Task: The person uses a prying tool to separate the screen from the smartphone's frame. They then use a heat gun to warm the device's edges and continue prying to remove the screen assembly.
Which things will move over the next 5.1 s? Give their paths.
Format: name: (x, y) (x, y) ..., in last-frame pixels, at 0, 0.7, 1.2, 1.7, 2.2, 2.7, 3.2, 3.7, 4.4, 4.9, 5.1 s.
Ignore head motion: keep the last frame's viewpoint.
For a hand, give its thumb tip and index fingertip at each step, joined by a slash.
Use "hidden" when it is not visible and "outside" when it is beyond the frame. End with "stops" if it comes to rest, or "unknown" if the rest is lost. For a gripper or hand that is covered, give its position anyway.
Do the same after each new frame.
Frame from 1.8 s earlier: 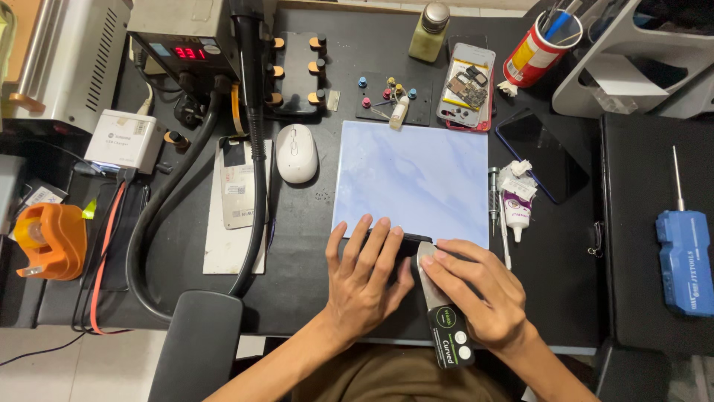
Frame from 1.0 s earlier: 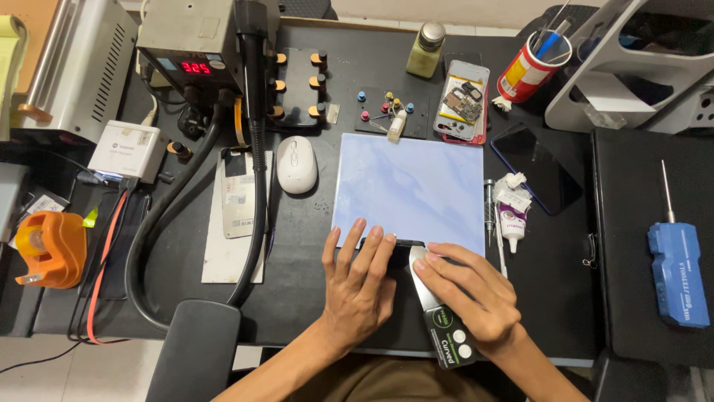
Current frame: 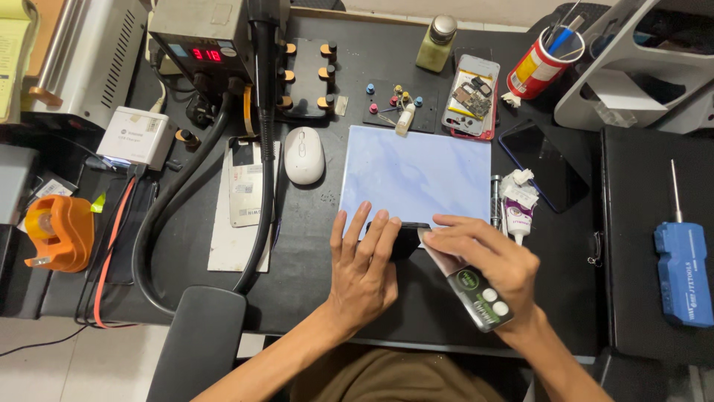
flat metal prying tool with black handle: (465, 281) (495, 237) (485, 227) (487, 219) (484, 229) (488, 217) (475, 262) (470, 297) (481, 295) (518, 274) (521, 271)
black smartphone with screen and frame: (404, 238) (407, 239) (403, 239) (402, 234) (402, 239) (407, 237) (403, 258) (400, 268) (410, 260) (430, 241) (435, 241)
left hand: (380, 257)/(393, 220) (384, 263)/(397, 231) (379, 258)/(390, 235) (387, 249)/(400, 229) (388, 256)/(402, 237) (387, 249)/(402, 222) (385, 269)/(395, 254) (379, 282)/(394, 270) (390, 284)/(408, 257) (444, 265)/(418, 207) (444, 270)/(433, 207)
right hand: (432, 246)/(431, 234) (440, 245)/(435, 233) (437, 243)/(433, 231) (436, 243)/(437, 231) (439, 248)/(433, 237) (442, 240)/(435, 225) (443, 286)/(437, 260) (435, 287)/(437, 277) (442, 288)/(449, 268) (476, 264)/(478, 252) (484, 263)/(484, 255)

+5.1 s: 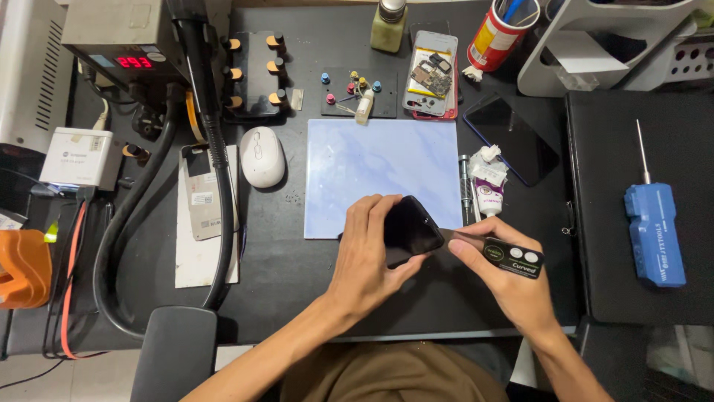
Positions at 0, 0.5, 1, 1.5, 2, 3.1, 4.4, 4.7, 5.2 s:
flat metal prying tool with black handle: (494, 252) (470, 250) (468, 248) (465, 246) (469, 245) (484, 262) (453, 280) (451, 282) (457, 279)
black smartphone with screen and frame: (404, 231) (393, 245) (391, 248) (384, 254) (381, 256) (388, 227) (376, 226) (377, 228) (384, 230)
left hand: (417, 259)/(396, 196) (410, 274)/(398, 210) (406, 278)/(407, 217) (407, 281)/(412, 223) (409, 283)/(417, 228) (401, 262)/(338, 204) (374, 229)/(328, 187) (379, 232)/(333, 190) (384, 232)/(346, 192)
right hand: (457, 247)/(457, 239) (440, 248)/(435, 248) (437, 250)/(433, 248) (435, 249)/(431, 245) (438, 249)/(435, 242) (448, 261)/(447, 249) (430, 265)/(429, 251) (430, 267)/(427, 250) (429, 260)/(432, 249)

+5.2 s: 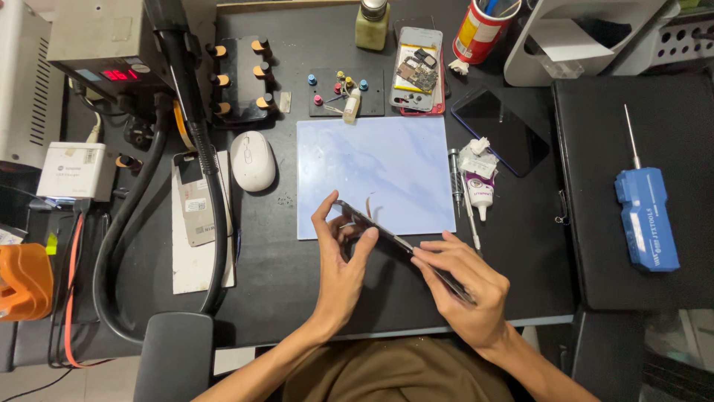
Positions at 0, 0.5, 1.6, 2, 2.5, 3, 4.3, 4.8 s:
flat metal prying tool with black handle: (444, 279) (439, 277) (486, 255) (493, 219) (455, 223) stops
black smartphone with screen and frame: (375, 231) (377, 235) (384, 233) (379, 226) (382, 229) (396, 231) (406, 239) (404, 232)
left hand: (374, 234)/(334, 195) (380, 239)/(342, 200) (397, 249)/(340, 181) (375, 233)/(339, 175) (376, 241)/(345, 168) (405, 254)/(360, 166) (410, 250)/(364, 176) (388, 245)/(384, 178)
right hand: (419, 260)/(421, 249) (414, 261)/(415, 249) (460, 246)/(463, 233) (474, 225)/(475, 224) (496, 210)/(505, 194) (414, 298)/(408, 241) (407, 301)/(425, 239) (439, 262)/(427, 227)

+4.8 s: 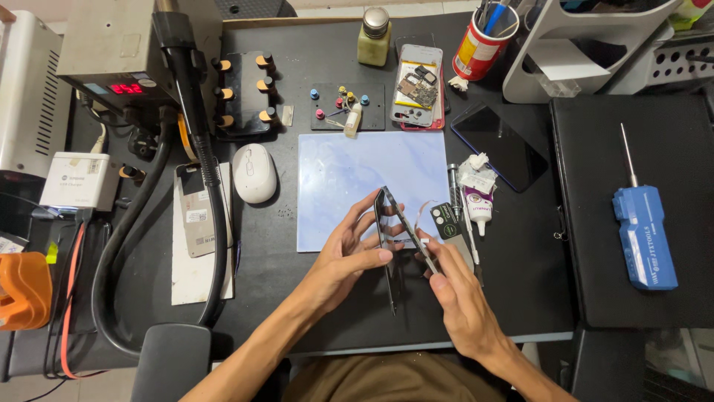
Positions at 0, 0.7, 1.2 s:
left hand: (386, 257)/(384, 191) (400, 269)/(392, 200) (408, 267)/(384, 197)

